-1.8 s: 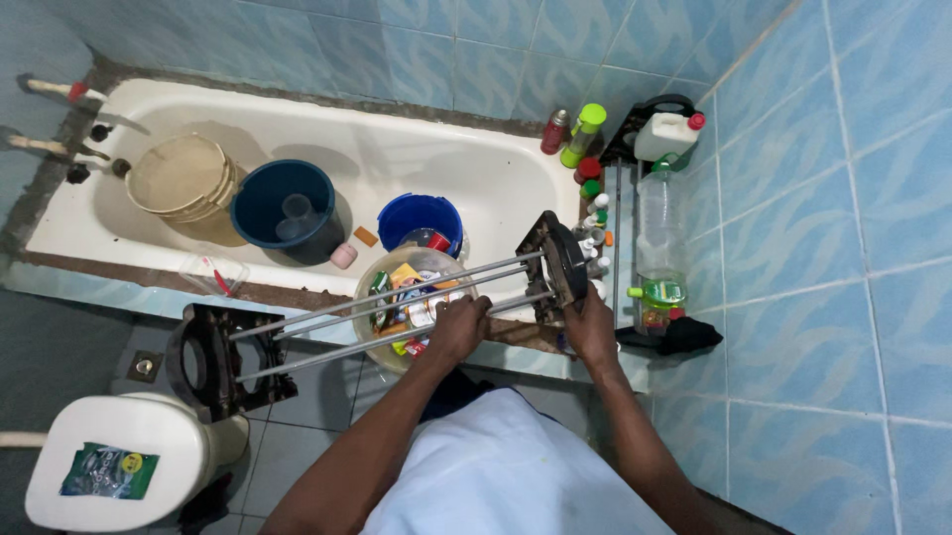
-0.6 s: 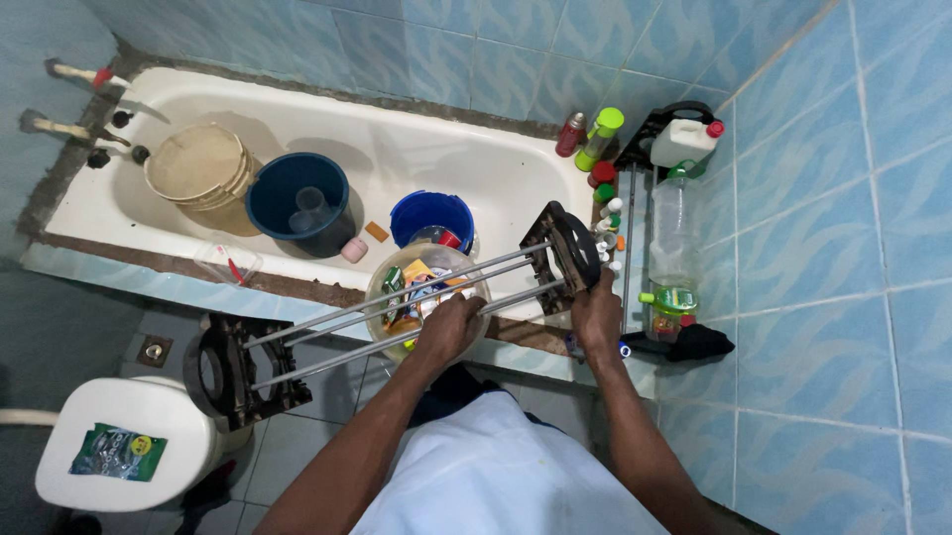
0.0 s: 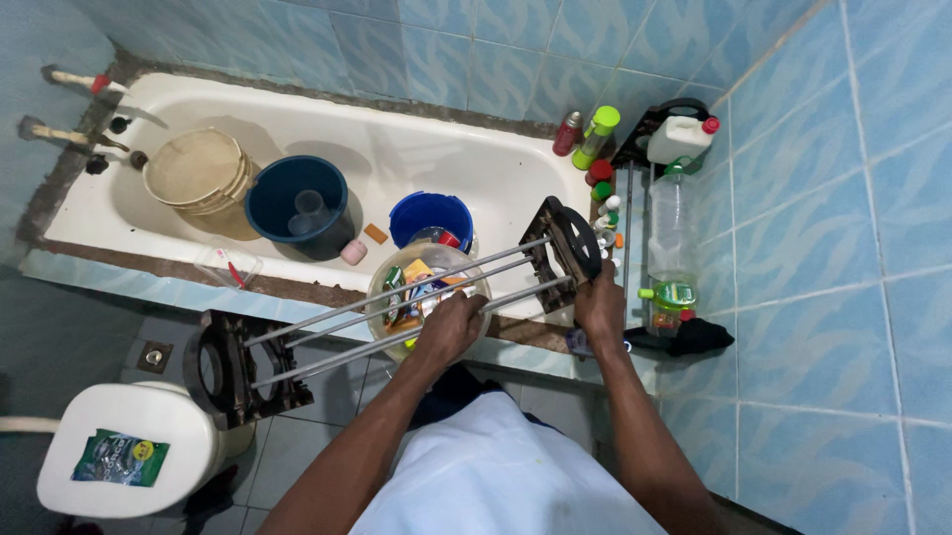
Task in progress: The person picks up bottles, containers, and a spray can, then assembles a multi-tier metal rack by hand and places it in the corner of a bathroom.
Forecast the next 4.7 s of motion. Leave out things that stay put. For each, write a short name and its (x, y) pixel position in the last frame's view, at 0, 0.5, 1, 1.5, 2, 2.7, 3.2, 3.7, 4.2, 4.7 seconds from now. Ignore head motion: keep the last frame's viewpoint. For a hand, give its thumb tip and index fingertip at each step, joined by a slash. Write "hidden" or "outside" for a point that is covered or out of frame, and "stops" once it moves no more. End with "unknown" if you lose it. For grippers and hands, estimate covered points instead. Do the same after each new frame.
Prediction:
left hand: (476, 318)/(485, 304) (473, 306)/(480, 297) (471, 306)/(479, 299) (471, 308)/(481, 296) (471, 306)/(481, 294) (470, 308)/(478, 296) (469, 307)/(478, 295) (470, 307)/(479, 295) (464, 310)/(473, 290) (228, 347)/(160, 348)
right hand: (587, 285)/(603, 262) (585, 283)/(597, 261) (584, 278)/(597, 257) (583, 282)/(588, 260) (583, 283)/(591, 258) (580, 283)/(590, 260) (579, 283)/(587, 261) (577, 283)/(586, 260) (570, 285)/(581, 259) (568, 281)/(582, 267)

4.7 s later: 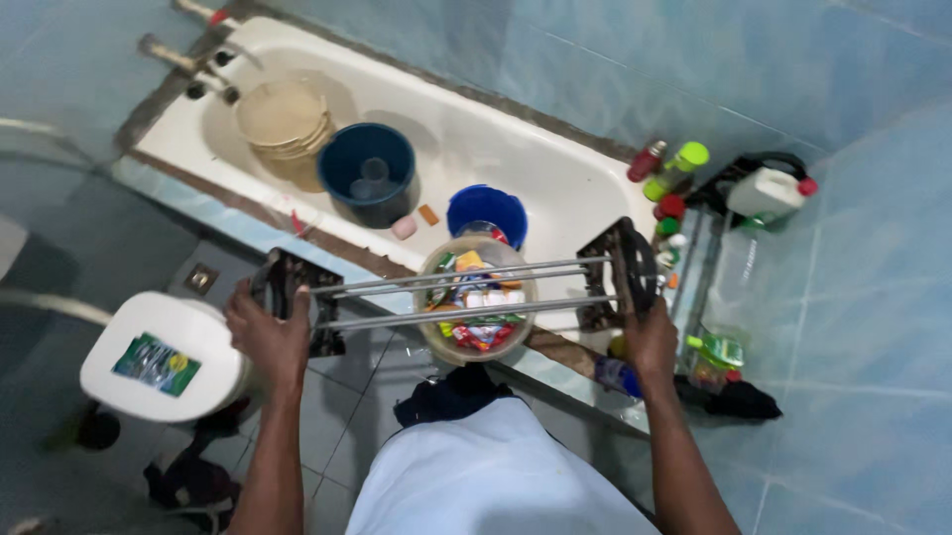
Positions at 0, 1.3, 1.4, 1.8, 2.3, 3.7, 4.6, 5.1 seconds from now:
metal rod rack tier with black ends: (461, 293) (443, 306) (443, 303) stops
left hand: (302, 293)/(245, 280) (275, 293)/(276, 292) (270, 294)/(272, 297) (261, 295)/(267, 298) (264, 290)/(269, 299) (275, 295)/(275, 301) (273, 292)/(277, 290) (273, 295)/(279, 293)
right hand: (629, 310)/(646, 299) (339, 290)/(327, 284) (343, 287)/(330, 284) (349, 279)/(332, 271) (342, 280)/(327, 270) (486, 317)/(490, 296) (629, 335)/(648, 333) (624, 332)/(642, 329)

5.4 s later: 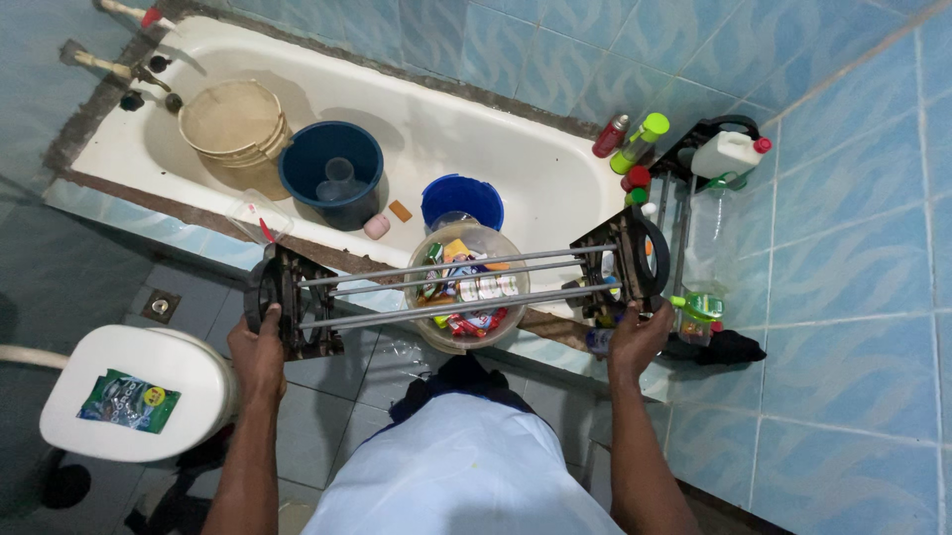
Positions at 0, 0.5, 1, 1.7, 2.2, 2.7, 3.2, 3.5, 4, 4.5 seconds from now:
left hand: (276, 310)/(283, 309) (273, 310)/(279, 307) (273, 311)/(281, 314) (273, 312)/(280, 309) (274, 311)/(281, 312) (273, 311)/(276, 305) (275, 311)/(281, 309) (275, 311)/(280, 307) (290, 309)/(278, 304) (299, 305)/(298, 297)
right hand: (633, 303)/(650, 299) (632, 305)/(652, 297) (631, 303)/(650, 297) (630, 304)/(650, 297) (632, 304)/(649, 297) (632, 304)/(650, 296) (634, 304)/(650, 296) (633, 304)/(649, 296) (626, 305)/(647, 285) (618, 307)/(625, 289)

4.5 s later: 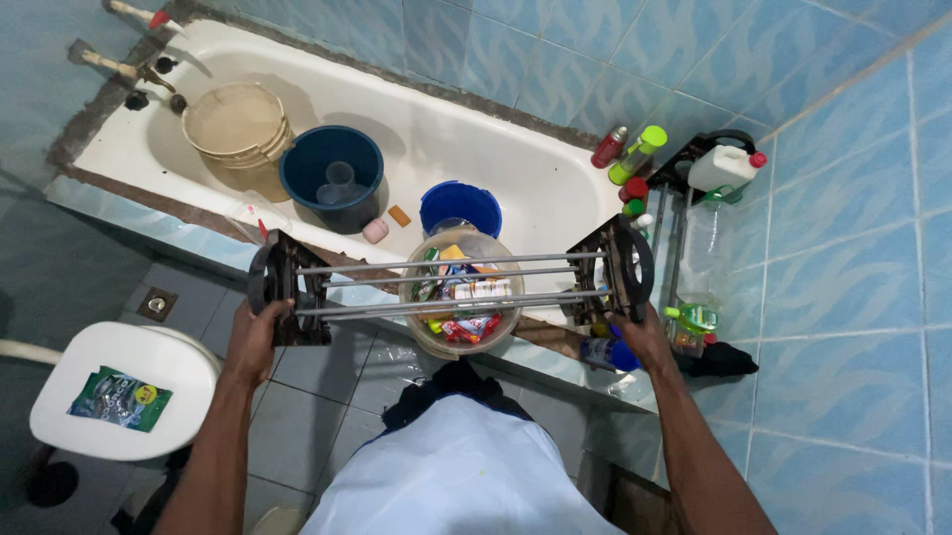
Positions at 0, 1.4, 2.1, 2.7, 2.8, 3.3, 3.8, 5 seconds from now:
metal rod rack tier with black ends: (454, 285) (459, 290) (462, 289) (471, 291) stops
black cloth: (724, 360) (724, 360) (724, 360) (724, 360) (724, 360) (716, 358) (570, 335) (459, 291)
left hand: (287, 302)/(286, 294) (241, 272)/(294, 276) (227, 301)/(272, 294) (400, 362)/(402, 365) (457, 348)/(459, 349) (572, 325)/(571, 327) (575, 318)/(578, 302) (289, 298)/(280, 287)
right hand: (607, 316)/(615, 298) (633, 271)/(617, 265) (642, 277)/(619, 280) (735, 366)/(751, 364) (751, 377)/(779, 382) (751, 355)/(755, 358) (621, 325)/(615, 312) (452, 304)/(450, 295)

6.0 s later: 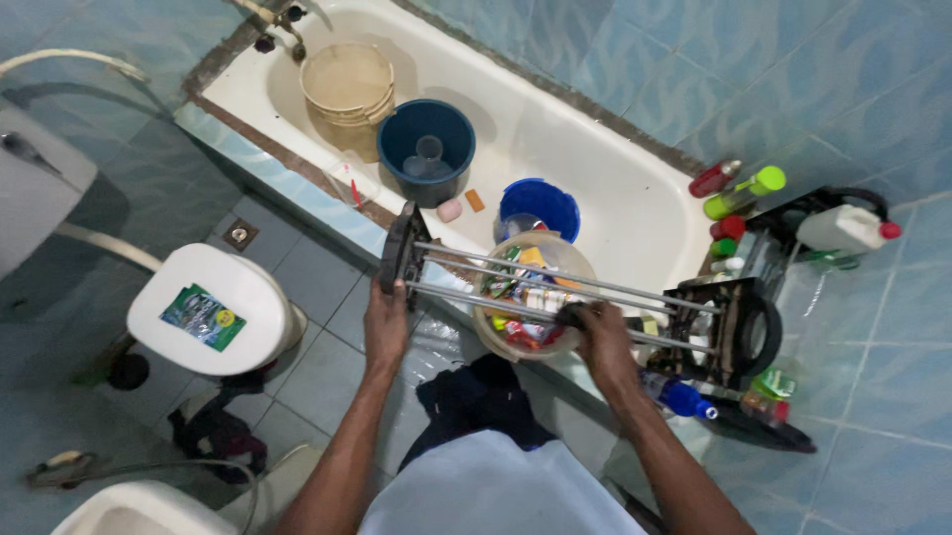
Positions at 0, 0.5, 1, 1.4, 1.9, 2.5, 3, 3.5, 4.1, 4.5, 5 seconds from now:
black cloth: (573, 315) (644, 301) (456, 251) (418, 248) (427, 227) (432, 232) (408, 223) (401, 231) (394, 272) (415, 219) (393, 278)
left hand: (400, 280)/(389, 267) (406, 268)/(393, 257) (398, 268)/(386, 258) (401, 270)/(393, 255) (401, 271)/(385, 252) (412, 273)/(395, 253) (407, 267)/(398, 257) (408, 268)/(407, 260) (414, 298)/(410, 278) (418, 287)/(407, 280) (362, 274)/(394, 269)
right hand: (577, 330)/(568, 307) (650, 301)/(650, 286) (461, 266)/(455, 248) (421, 249)/(415, 239) (438, 214)/(436, 207) (442, 227)/(438, 214) (422, 220)/(406, 210) (418, 226)/(409, 218) (413, 287)/(397, 276) (431, 221)/(415, 207) (413, 288)/(392, 274)

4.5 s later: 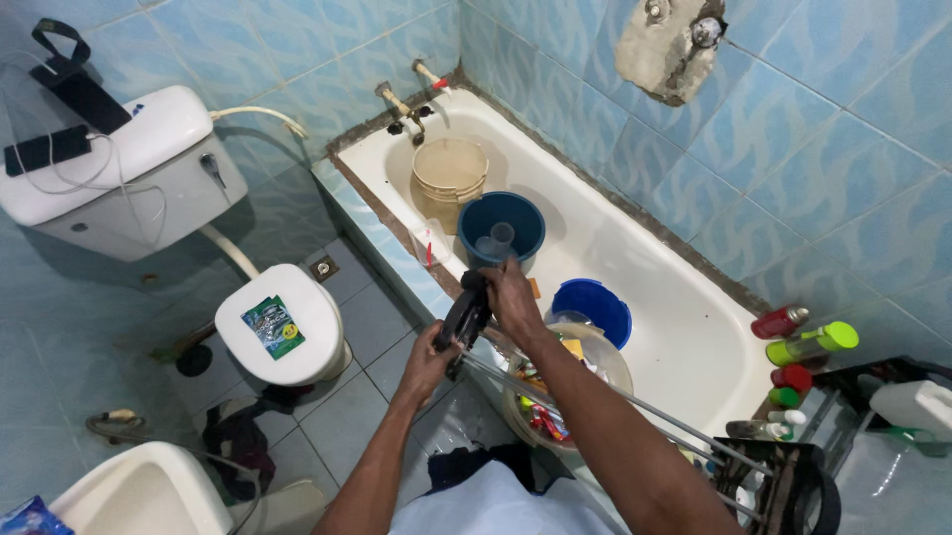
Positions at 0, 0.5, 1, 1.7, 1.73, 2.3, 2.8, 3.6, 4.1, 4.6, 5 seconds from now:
metal rod rack tier with black ends: (607, 409) (606, 407) (608, 411) (598, 407) (597, 407) (591, 407) (591, 407) (587, 402) (577, 408) (572, 412) (566, 403)
black cloth: (474, 284) (445, 330) (461, 372) (482, 378) (491, 379) (649, 461) outside outside outside (814, 475) (823, 466)
left hand: (464, 343)/(456, 335) (420, 319)/(447, 322) (442, 326)/(451, 332) (438, 327)/(449, 328) (439, 326)/(449, 327) (638, 448)/(641, 419) outside outside outside outside/(803, 534) outside/(797, 531)
right hand: (489, 288)/(479, 273) (461, 341)/(447, 325) (466, 377)/(458, 367) (494, 389)/(482, 370) (504, 391)/(493, 374) (675, 470)/(666, 452) outside outside outside (822, 480)/(834, 472) (822, 475)/(835, 470)

